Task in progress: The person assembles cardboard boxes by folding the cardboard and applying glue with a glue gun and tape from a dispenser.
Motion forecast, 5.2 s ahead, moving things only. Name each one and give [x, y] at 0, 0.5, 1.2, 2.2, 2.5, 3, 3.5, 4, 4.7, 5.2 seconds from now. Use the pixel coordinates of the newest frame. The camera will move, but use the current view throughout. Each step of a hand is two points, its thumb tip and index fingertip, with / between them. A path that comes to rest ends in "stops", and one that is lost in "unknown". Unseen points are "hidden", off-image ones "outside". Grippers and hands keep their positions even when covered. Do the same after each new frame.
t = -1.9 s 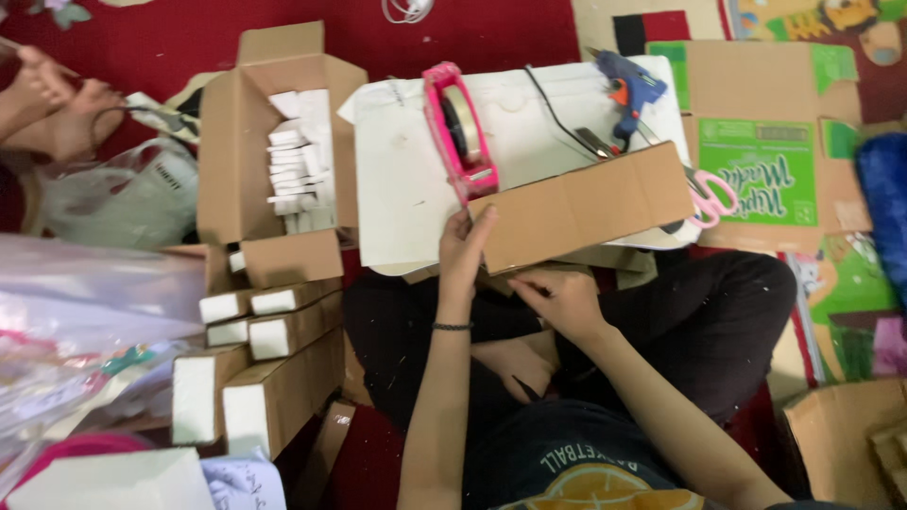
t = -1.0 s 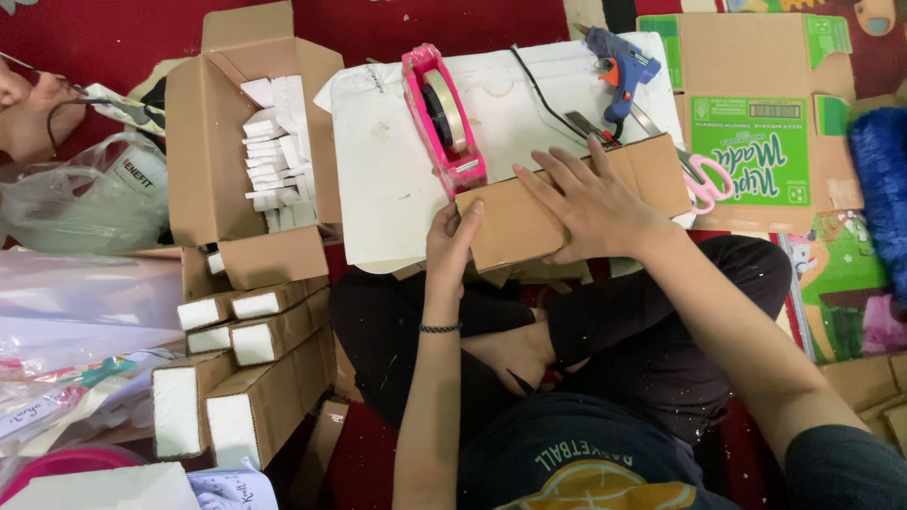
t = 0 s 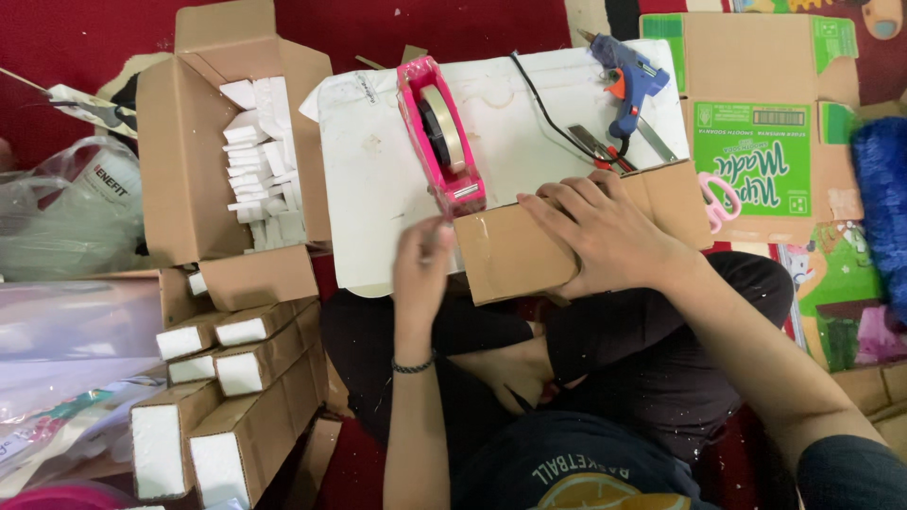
long brown cardboard box: [582, 232] [592, 238] [597, 300] [598, 302] [592, 293] [595, 286] [592, 291] [594, 281] [608, 287] [607, 287]
pink tape dispenser: [439, 135] [440, 133] [443, 129] [451, 157] stops
left hand: [447, 225]/[438, 216] [453, 215]/[453, 180] [458, 204]/[445, 177] [517, 323]/[466, 277] [504, 314]/[467, 271] [501, 319]/[470, 260] [503, 323]/[474, 260] [504, 306]/[474, 264] [498, 288]/[484, 270] [495, 282]/[487, 273]
right hand: [547, 289]/[523, 200] [560, 304]/[531, 200] [575, 354]/[539, 266] [565, 342]/[549, 278] [549, 330]/[544, 280] [549, 330]/[541, 270] [535, 319]/[514, 266] [532, 314]/[509, 271] [544, 320]/[511, 276] [544, 316]/[512, 276]

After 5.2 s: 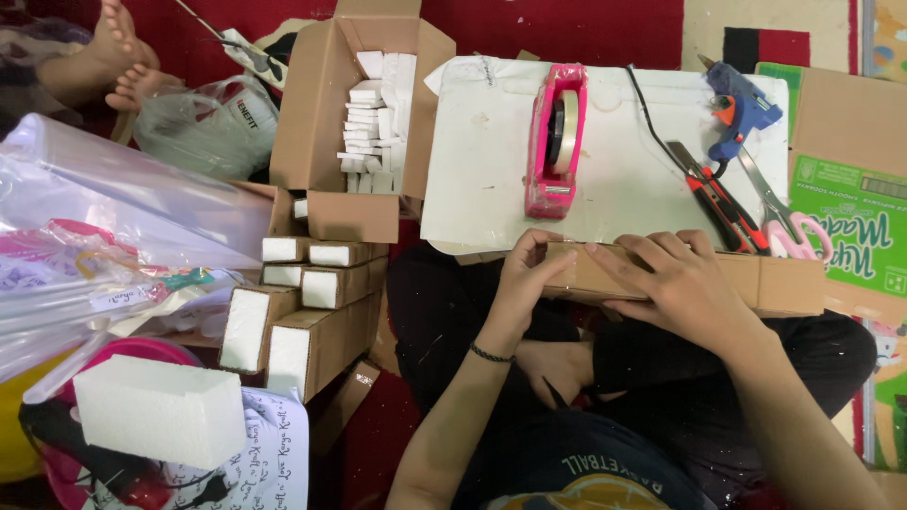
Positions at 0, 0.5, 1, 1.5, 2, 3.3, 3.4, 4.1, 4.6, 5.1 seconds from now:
long brown cardboard box: [682, 279] [683, 276] [681, 280] [678, 273] [674, 286] [692, 316] [693, 315] [671, 339] [672, 335] [684, 322]
left hand: [572, 253]/[565, 246] [572, 245]/[568, 241] [560, 234]/[560, 238] [550, 202]/[544, 174] [560, 196]/[552, 179] [573, 317]/[545, 265] [577, 323]/[548, 262] [568, 312]/[559, 305] [574, 315]/[562, 307] [575, 312]/[554, 272]
right hand: [609, 299]/[591, 249] [610, 300]/[593, 251] [605, 302]/[598, 250] [605, 293]/[612, 238] [602, 307]/[608, 253] [634, 321]/[618, 298] [635, 319]/[619, 297] [607, 355]/[606, 304] [612, 359]/[605, 299] [622, 326]/[613, 301]

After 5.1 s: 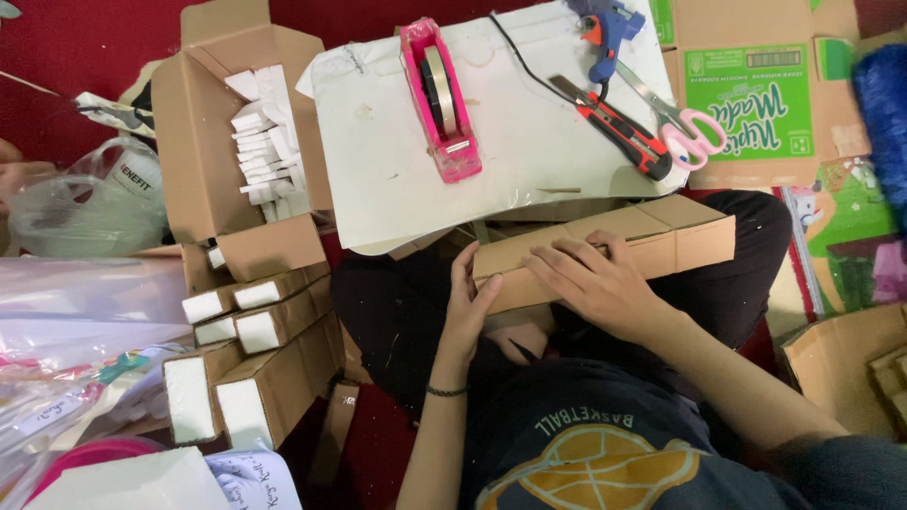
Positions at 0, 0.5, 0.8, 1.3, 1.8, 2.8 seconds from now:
long brown cardboard box: [602, 252] [582, 239] [581, 232] [576, 225] [563, 229] [563, 231]
left hand: [503, 275]/[477, 241] [462, 250]/[446, 243] [467, 257]/[459, 245] [469, 258]/[454, 242] [463, 262]/[442, 227] [461, 267]/[441, 223]
right hand: [545, 276]/[528, 255] [541, 275]/[516, 258] [540, 269]/[515, 255] [498, 307]/[484, 286] [533, 284]/[514, 203] [539, 283]/[510, 203]

